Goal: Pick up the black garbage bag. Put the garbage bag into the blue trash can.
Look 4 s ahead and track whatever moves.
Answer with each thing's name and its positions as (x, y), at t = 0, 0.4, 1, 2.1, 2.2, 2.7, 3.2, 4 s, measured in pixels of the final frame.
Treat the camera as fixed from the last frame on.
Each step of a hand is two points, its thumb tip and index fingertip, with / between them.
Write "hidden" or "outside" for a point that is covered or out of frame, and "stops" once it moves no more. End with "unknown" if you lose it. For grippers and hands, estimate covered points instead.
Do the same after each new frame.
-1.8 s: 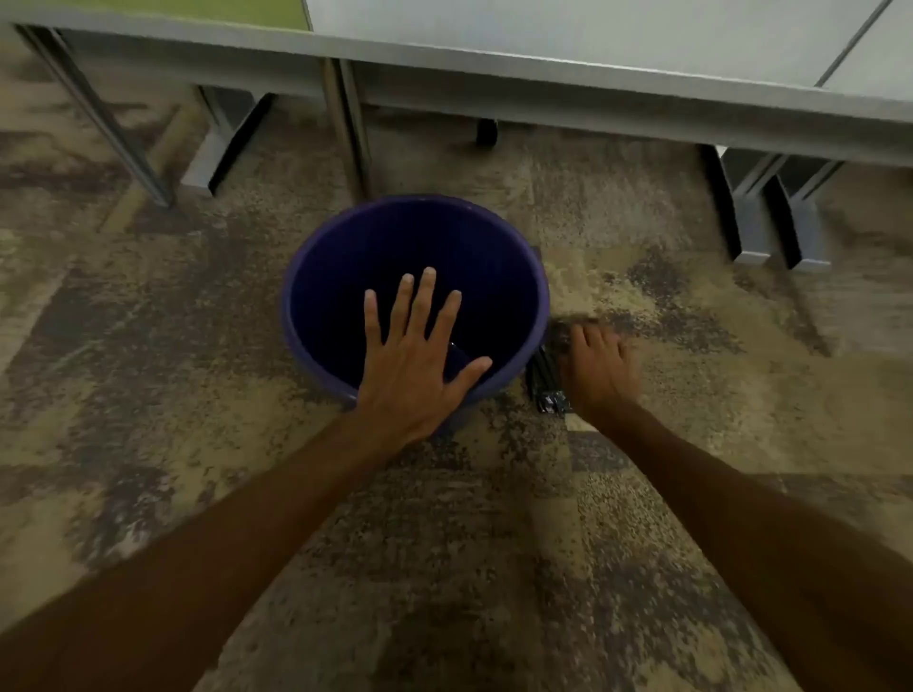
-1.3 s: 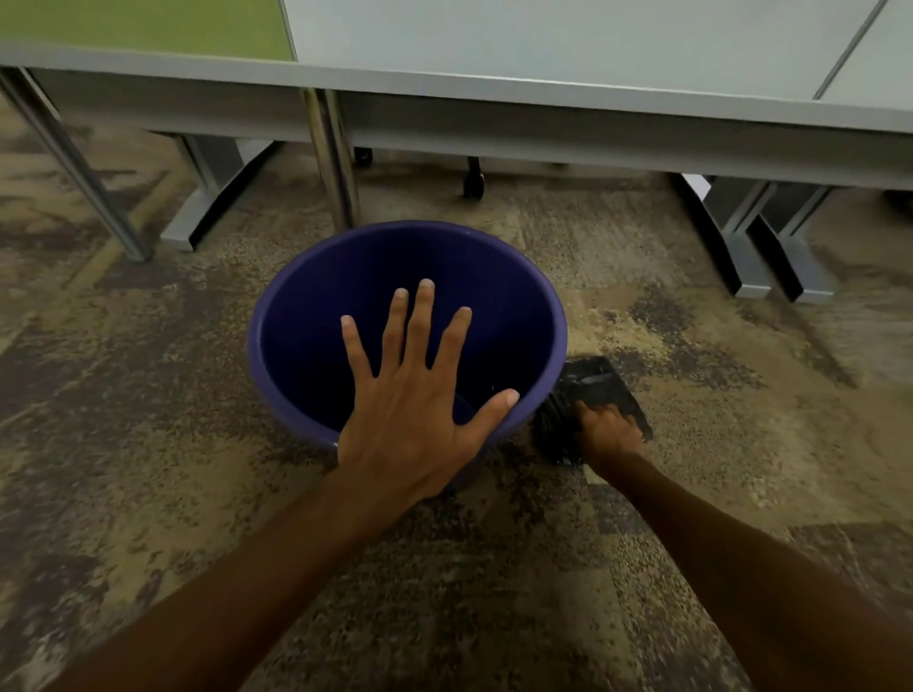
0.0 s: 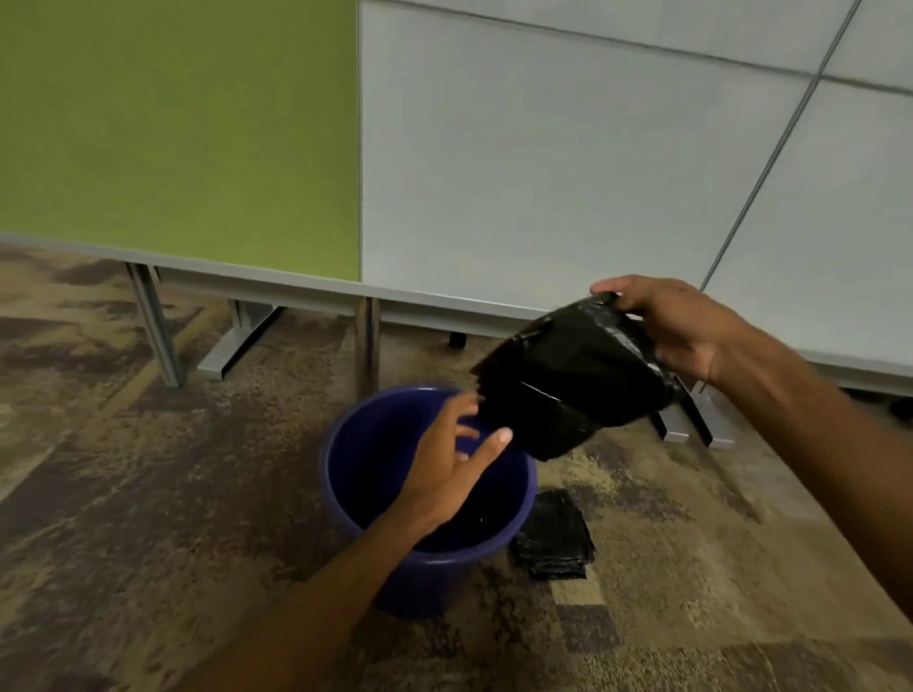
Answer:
black garbage bag: (573, 375) (455, 399) (411, 448) (442, 433) (451, 415) (441, 422) (466, 472) (424, 453)
left hand: (506, 436)/(485, 395) (396, 377)/(403, 363) (393, 398)/(390, 402) (409, 340)/(420, 357) (415, 372)/(419, 365) (427, 384)/(429, 382) (408, 362)/(447, 426) (416, 392)/(421, 410)
right hand: (608, 310)/(592, 294) (510, 348)/(500, 320) (514, 391)/(517, 388) (472, 375)/(459, 392) (482, 360)/(465, 372) (518, 350)/(457, 397) (489, 423)/(478, 421) (465, 390)/(462, 401)

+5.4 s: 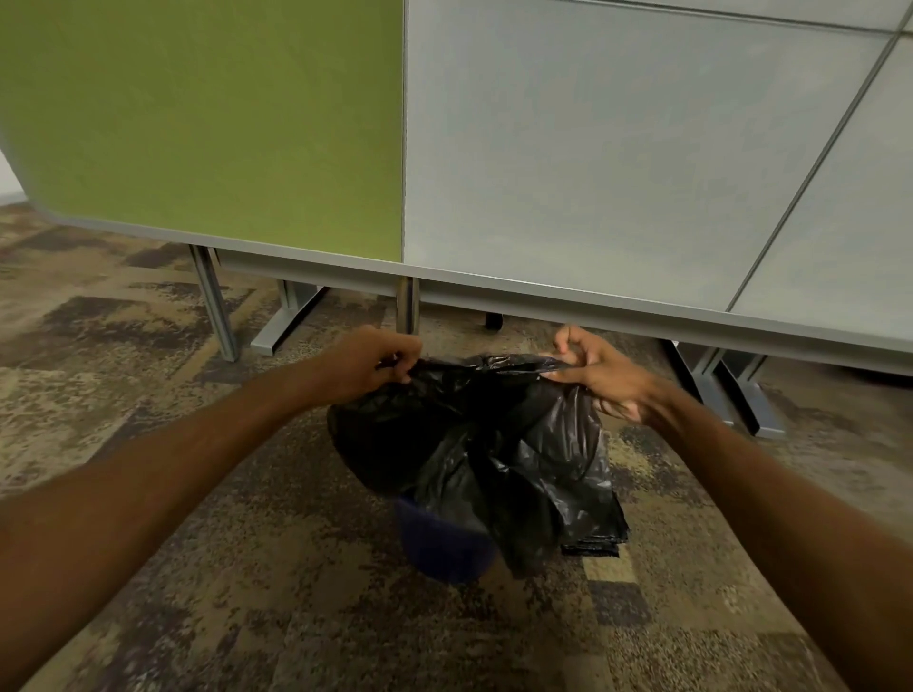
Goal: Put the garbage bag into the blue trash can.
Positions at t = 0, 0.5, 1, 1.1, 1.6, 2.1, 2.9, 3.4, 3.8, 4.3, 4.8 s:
black garbage bag: (485, 449) (481, 451) (500, 461) (502, 461) (483, 446) (476, 453) (463, 419) (460, 432) (464, 438) stops
left hand: (405, 372)/(401, 373) (400, 390)/(420, 376) (418, 378)/(411, 391) (418, 391)/(425, 381) (382, 374)/(366, 363) (395, 384)/(414, 386) (395, 373)/(411, 357) (384, 395)/(386, 387) (355, 411)/(365, 416) (372, 437)/(363, 438) (386, 457)/(370, 464)
right hand: (548, 379)/(561, 359) (545, 393)/(524, 375) (556, 379)/(557, 377) (557, 394)/(566, 385) (557, 394)/(531, 381) (547, 397)/(534, 384) (520, 371)/(514, 353) (536, 384)/(528, 394) (559, 399)/(556, 406) (581, 438)/(582, 434) (564, 451)/(576, 466)

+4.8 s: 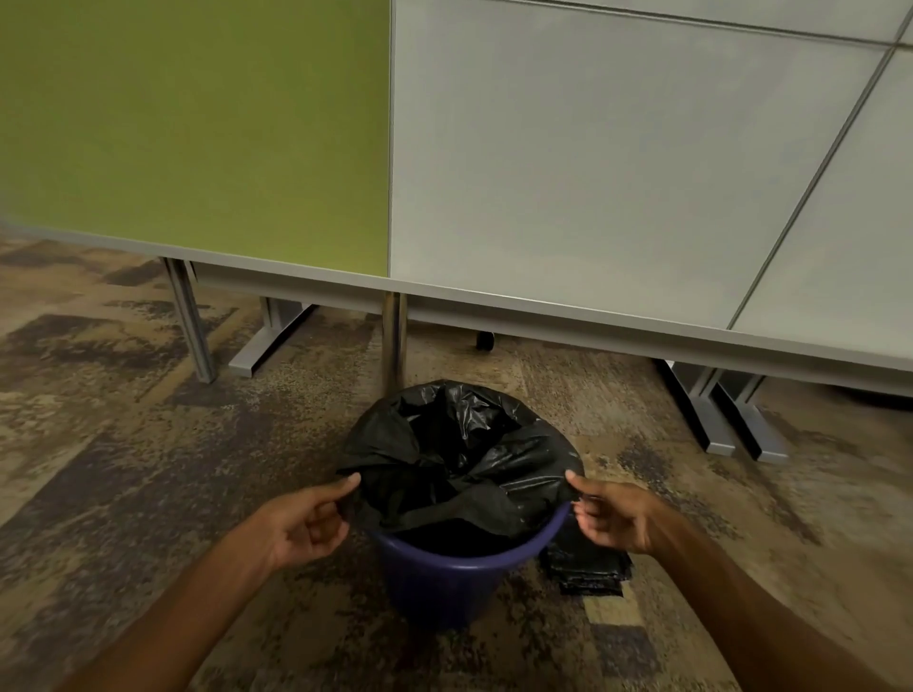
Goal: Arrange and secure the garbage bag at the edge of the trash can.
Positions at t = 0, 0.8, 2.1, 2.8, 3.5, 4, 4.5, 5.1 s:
black garbage bag: (459, 464) (457, 474) (455, 472) (448, 515) (461, 496) (458, 490) (473, 481) (463, 487)
left hand: (364, 489)/(346, 498) (366, 555)/(356, 532) (463, 522)/(446, 489) (443, 608)/(397, 558) (474, 562)/(419, 545) (469, 559)/(424, 524) (421, 477)/(414, 424) (399, 383)/(390, 395)
right hand: (563, 481)/(577, 498) (561, 552)/(548, 533) (467, 521)/(467, 511) (485, 525)/(473, 489) (433, 501)/(434, 487) (441, 475)/(433, 449) (492, 528)/(491, 513) (498, 391)/(503, 391)

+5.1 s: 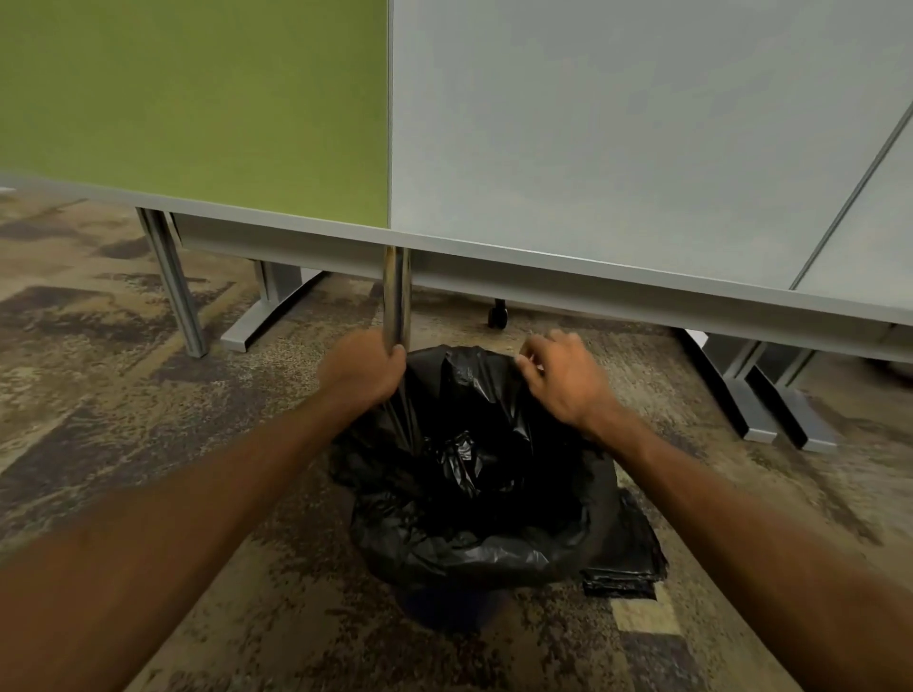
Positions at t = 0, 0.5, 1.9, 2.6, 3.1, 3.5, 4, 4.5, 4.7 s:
left hand: (399, 344)/(388, 359) (379, 376)/(394, 396) (350, 386)/(376, 411) (381, 458)/(380, 457) (357, 437)/(361, 492) (409, 502)/(402, 487) (376, 482)/(376, 485) (432, 521)/(421, 510) (427, 521)/(412, 485)
right hand: (517, 355)/(523, 356) (542, 358)/(539, 388) (596, 382)/(565, 415) (577, 467)/(571, 469) (611, 434)/(623, 464) (568, 506)/(568, 499) (610, 483)/(600, 492) (553, 530)/(550, 523) (559, 525)/(554, 504)

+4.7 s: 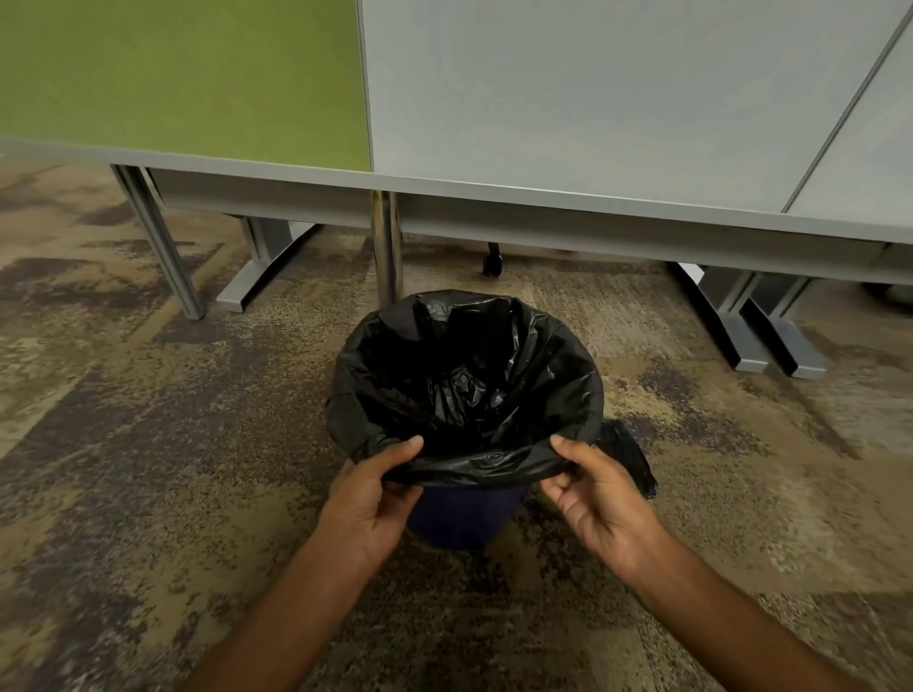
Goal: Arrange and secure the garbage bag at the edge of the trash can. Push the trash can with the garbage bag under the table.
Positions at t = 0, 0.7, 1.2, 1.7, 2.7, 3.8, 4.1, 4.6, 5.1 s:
blue trash can: (464, 509) (464, 509) (464, 509) (476, 507) (498, 274) (79, 289) (44, 285) (38, 274) (46, 278)
black garbage bag: (465, 388) (467, 388) (466, 389) (467, 387) (486, 279) (87, 289) (50, 283) (41, 269) (47, 271)
left hand: (425, 446)/(410, 418) (379, 446)/(376, 446) (369, 338)/(336, 364) (351, 367)/(344, 368) (314, 226)/(316, 216) outside outside outside outside
right hand: (548, 444)/(544, 428) (606, 412)/(589, 447) (575, 339)/(592, 356) (579, 366)/(585, 368) (654, 253)/(657, 269) (218, 268)/(220, 259) (161, 259)/(166, 257) (149, 254)/(159, 250) (151, 237)/(160, 253)

